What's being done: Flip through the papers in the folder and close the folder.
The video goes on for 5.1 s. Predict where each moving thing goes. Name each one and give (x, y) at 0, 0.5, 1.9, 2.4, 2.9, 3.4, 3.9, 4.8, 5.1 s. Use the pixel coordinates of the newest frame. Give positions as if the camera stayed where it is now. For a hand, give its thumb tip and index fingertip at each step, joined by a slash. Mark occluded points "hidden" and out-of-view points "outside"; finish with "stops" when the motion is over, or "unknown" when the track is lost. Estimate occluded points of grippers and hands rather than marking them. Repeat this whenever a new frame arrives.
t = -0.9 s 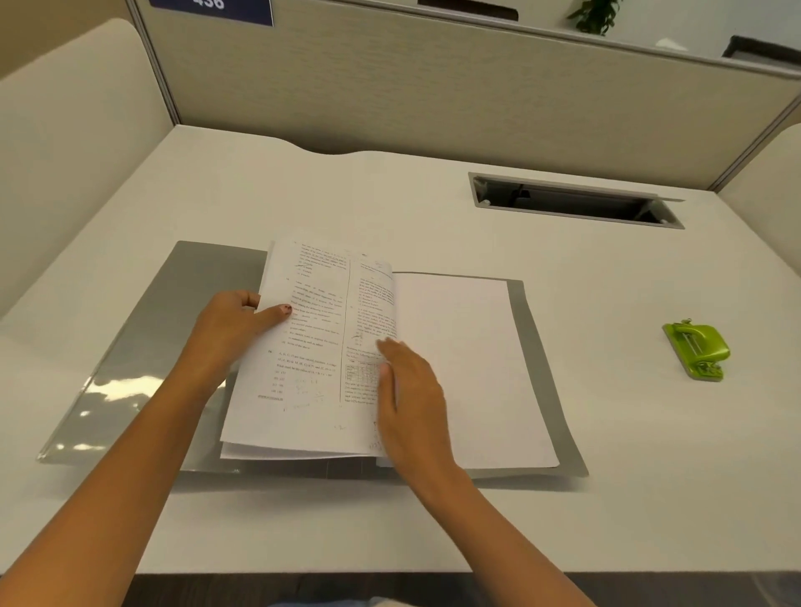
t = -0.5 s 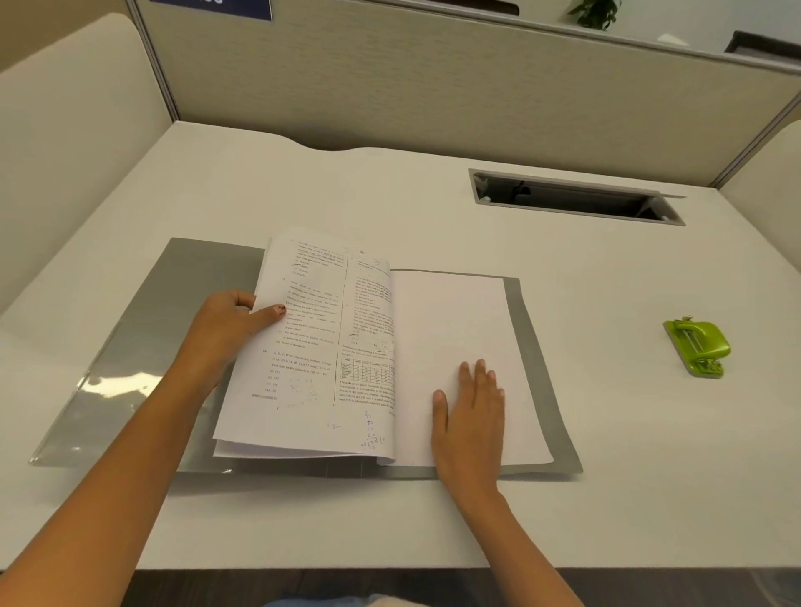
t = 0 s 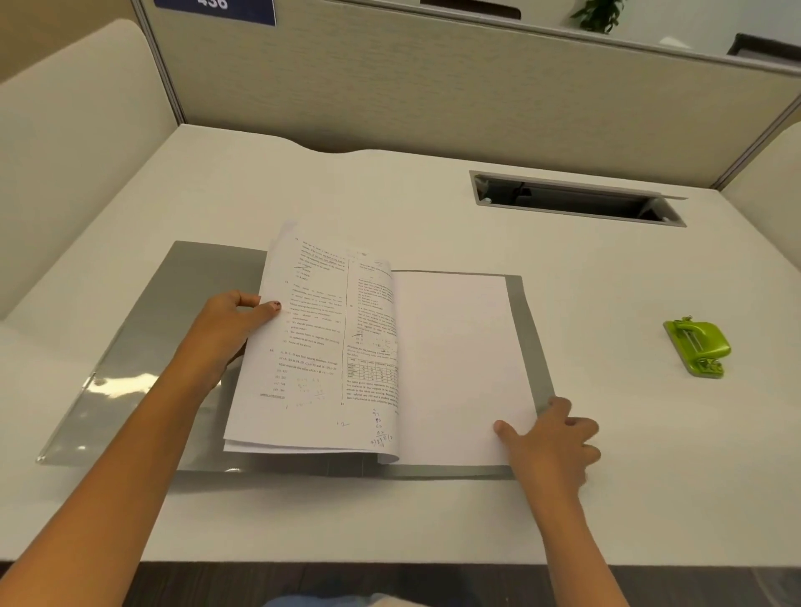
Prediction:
stack of printed white papers: (386, 357) (387, 358) (316, 352) (316, 354) (322, 356) (412, 341) (461, 363) stops
left hand: (279, 303)/(272, 310) (285, 304)/(278, 310) (285, 309)/(272, 317) (283, 314)/(253, 310) (281, 317)/(259, 305) (391, 287)/(407, 278) (474, 326)/(468, 326) (440, 373)/(426, 325) (440, 374)/(427, 327)
right hand: (499, 422)/(552, 409) (498, 426)/(551, 429) (383, 342)/(353, 354) (426, 373)/(451, 340) (434, 372)/(456, 339) (490, 347)/(461, 343) (509, 326)/(480, 330) (516, 376)/(533, 357) (454, 352)/(468, 323)

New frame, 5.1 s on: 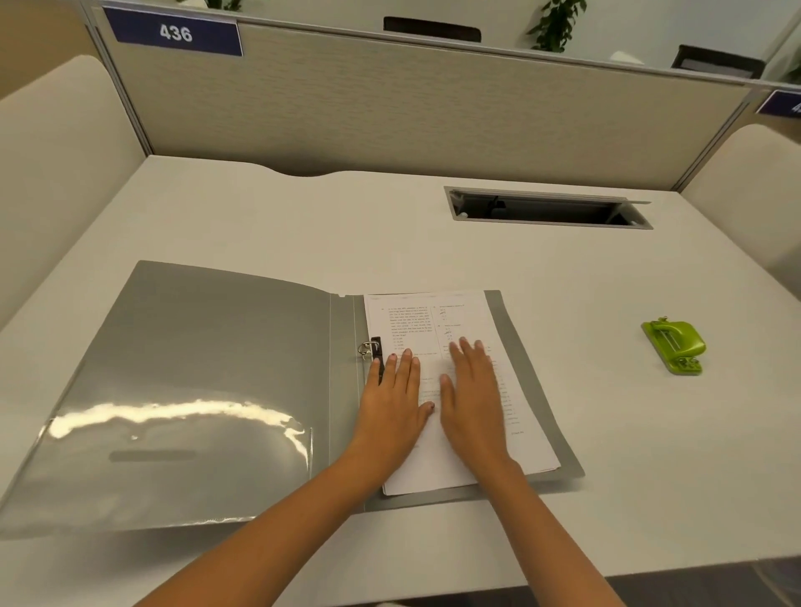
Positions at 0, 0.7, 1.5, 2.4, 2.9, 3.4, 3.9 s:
grey ring binder folder: (313, 398) (313, 398) (334, 408) (399, 413) (485, 378) (468, 379) (450, 386)
left hand: (431, 395)/(415, 348) (426, 398)/(415, 367) (179, 491)/(147, 512) (358, 454)/(326, 414) (438, 392)/(451, 361) (490, 396)/(481, 348) (466, 408)/(449, 371)
right hand: (444, 372)/(456, 341) (467, 391)/(495, 356) (466, 390)/(495, 358) (505, 397)/(501, 371) (559, 362)/(526, 365) (545, 359)/(548, 377) (494, 393)/(511, 360)

